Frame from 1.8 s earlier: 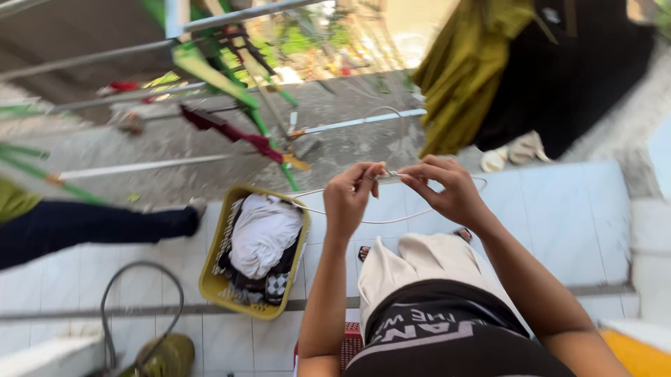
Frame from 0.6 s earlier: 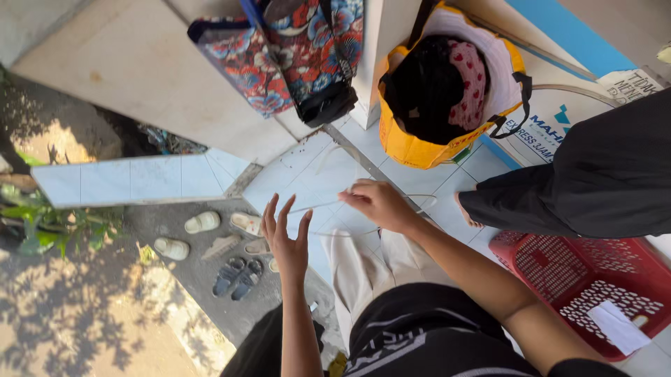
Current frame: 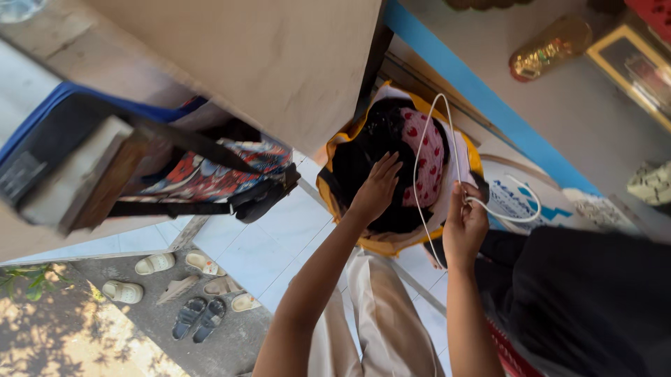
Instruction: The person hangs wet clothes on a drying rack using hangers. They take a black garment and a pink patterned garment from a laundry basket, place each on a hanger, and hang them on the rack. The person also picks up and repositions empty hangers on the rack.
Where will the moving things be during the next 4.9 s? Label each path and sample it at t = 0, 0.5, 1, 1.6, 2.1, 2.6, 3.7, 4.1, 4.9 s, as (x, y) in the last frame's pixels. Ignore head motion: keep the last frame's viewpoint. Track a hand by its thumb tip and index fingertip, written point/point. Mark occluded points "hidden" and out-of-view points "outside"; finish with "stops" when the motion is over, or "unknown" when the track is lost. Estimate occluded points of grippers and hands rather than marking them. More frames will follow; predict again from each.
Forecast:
white wire hanger: (453, 194) (465, 177) (488, 169) (487, 246) outside outside outside outside outside
pink strawberry-print garment: (424, 157) (426, 160) (434, 141) (367, 272) outside outside outside outside outside
left hand: (401, 177)/(405, 158) (420, 142)/(431, 117) (413, 144)/(418, 127) (308, 260)/(302, 226) outside outside outside outside outside
right hand: (460, 191)/(457, 187) (468, 180)/(466, 176) (496, 168)/(492, 165) (437, 275)/(485, 229) outside outside outside outside outside

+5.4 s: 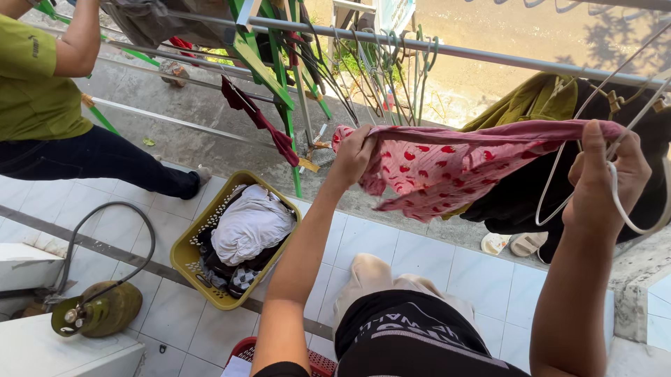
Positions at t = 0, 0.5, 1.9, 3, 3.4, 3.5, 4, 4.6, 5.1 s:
white wire hanger: (598, 147) (533, 150) (533, 189) (583, 192) (540, 193) (543, 208) (473, 226) (468, 184) (460, 149)
pink strawberry-print garment: (446, 168) (417, 189) (431, 207) (443, 219) (428, 200) (417, 203) (374, 191) (407, 199) (403, 192)
left hand: (374, 133)/(376, 134) (344, 166)/(355, 145) (363, 158)/(371, 152) (380, 179)/(390, 170) (400, 169)/(411, 176) (396, 157)/(410, 165) (424, 175)/(438, 179) (424, 189)/(438, 171) (420, 159)/(432, 136)
right hand: (592, 127)/(586, 132) (524, 142)/(529, 146) (509, 202)/(523, 195) (557, 200)/(564, 182) (520, 217)/(530, 187) (532, 211)/(530, 192) (468, 212)/(461, 220) (458, 179)/(454, 183) (427, 229)/(438, 206)

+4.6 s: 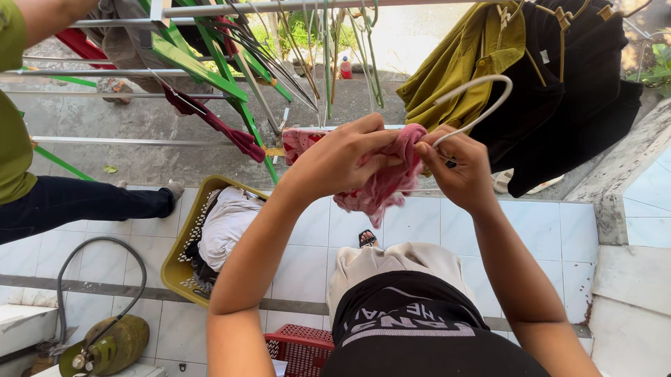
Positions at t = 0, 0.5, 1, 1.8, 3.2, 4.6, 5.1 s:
white wire hanger: (435, 147) (417, 114) (345, 130) (351, 141) (405, 155) (408, 177) (442, 158)
pink strawberry-print garment: (377, 176) (370, 172) (342, 163) (384, 178) (413, 183) (414, 196) (428, 185)
left hand: (392, 162)/(402, 141) (379, 134)/(386, 107) (321, 146)/(322, 124) (325, 154)/(331, 136) (353, 133)/(355, 127) (425, 150)/(424, 154) (383, 166)/(380, 157)
right hand: (423, 143)/(422, 148) (407, 197)/(413, 171) (419, 140)/(414, 147) (465, 114)/(457, 113) (452, 158)/(452, 152) (443, 188)/(442, 183) (477, 171)/(482, 166)

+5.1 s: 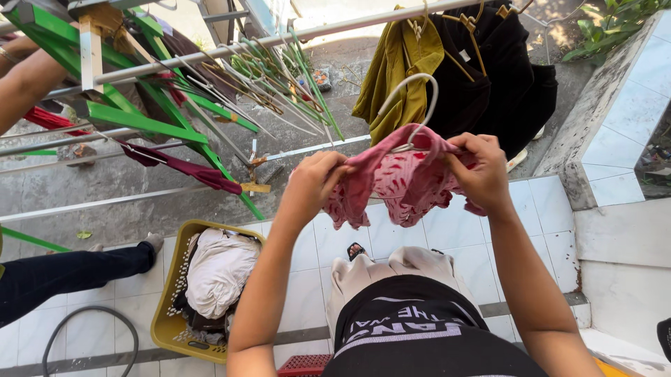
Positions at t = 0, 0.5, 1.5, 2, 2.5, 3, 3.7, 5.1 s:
white wire hanger: (407, 149) (442, 137) (464, 166) (443, 136) (398, 74) (393, 91) (385, 52) (385, 52)
pink strawberry-print garment: (398, 178) (404, 178) (445, 203) (427, 173) (388, 119) (388, 125) (376, 86) (376, 86)
left hand: (349, 168)/(345, 160) (324, 156)/(321, 146) (424, 169)/(395, 135) (409, 166)/(407, 154) (381, 144)/(369, 116) (386, 159)/(371, 138) (407, 149)/(391, 108) (404, 146)/(387, 103)
right hand: (445, 154)/(448, 148) (468, 145)/(470, 142) (487, 206)/(487, 185) (451, 173)/(456, 164) (406, 119)/(411, 111) (394, 131)/(400, 122) (425, 128)/(433, 101) (420, 133)/(429, 107)

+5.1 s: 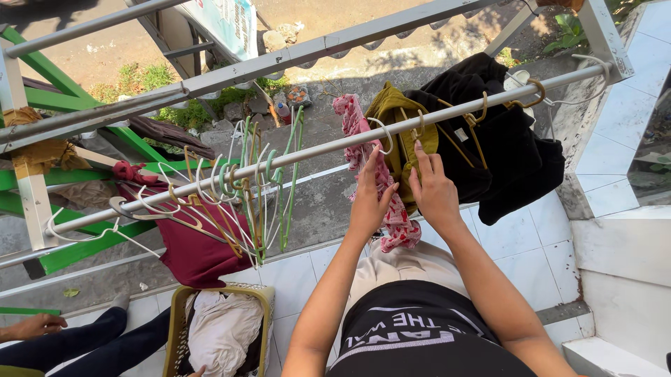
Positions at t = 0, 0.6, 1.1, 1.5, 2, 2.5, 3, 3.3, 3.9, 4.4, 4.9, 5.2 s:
green plastic hanger: (289, 178) (289, 178) (289, 178) (289, 178) (289, 178) (289, 178) (289, 178) (287, 163) (281, 167) (305, 176) (384, 276) (500, 293)
left hand: (397, 186)/(375, 147) (395, 183)/(371, 146) (389, 172)/(367, 135) (390, 167)/(368, 131) (395, 165)/(373, 127) (396, 164)/(362, 129) (333, 173)/(326, 156) (326, 180)/(317, 165) (335, 202)/(324, 184) (290, 212)/(293, 200) (390, 270)/(393, 227) (426, 256)/(430, 251)
right hand: (411, 172)/(418, 145) (408, 169)/(416, 141) (435, 152)/(453, 123) (463, 150)/(473, 128) (403, 159)/(408, 129) (396, 171)/(401, 142) (348, 177)/(339, 153) (335, 181)/(325, 155) (341, 173)/(336, 160) (383, 188)/(387, 177) (428, 288)/(437, 279) (497, 303)/(516, 299)

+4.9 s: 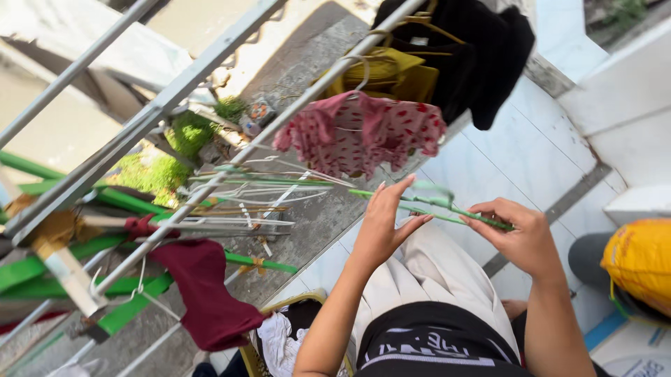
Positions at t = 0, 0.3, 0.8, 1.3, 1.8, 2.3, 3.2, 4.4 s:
green plastic hanger: (435, 207) (535, 180) outside outside outside outside outside (286, 73)
small white scrap: hidden hidden hidden hidden hidden hidden outside (293, 74)
left hand: (428, 219)/(411, 178) (452, 193)/(453, 188) (589, 109)/(589, 108) (639, 27)/(632, 27) outside outside/(512, 0) (378, 0)/(372, 23) (302, 86)/(301, 92)
right hand: (469, 219)/(473, 208) (538, 201)/(553, 189) outside outside outside outside outside (291, 84)/(288, 85)

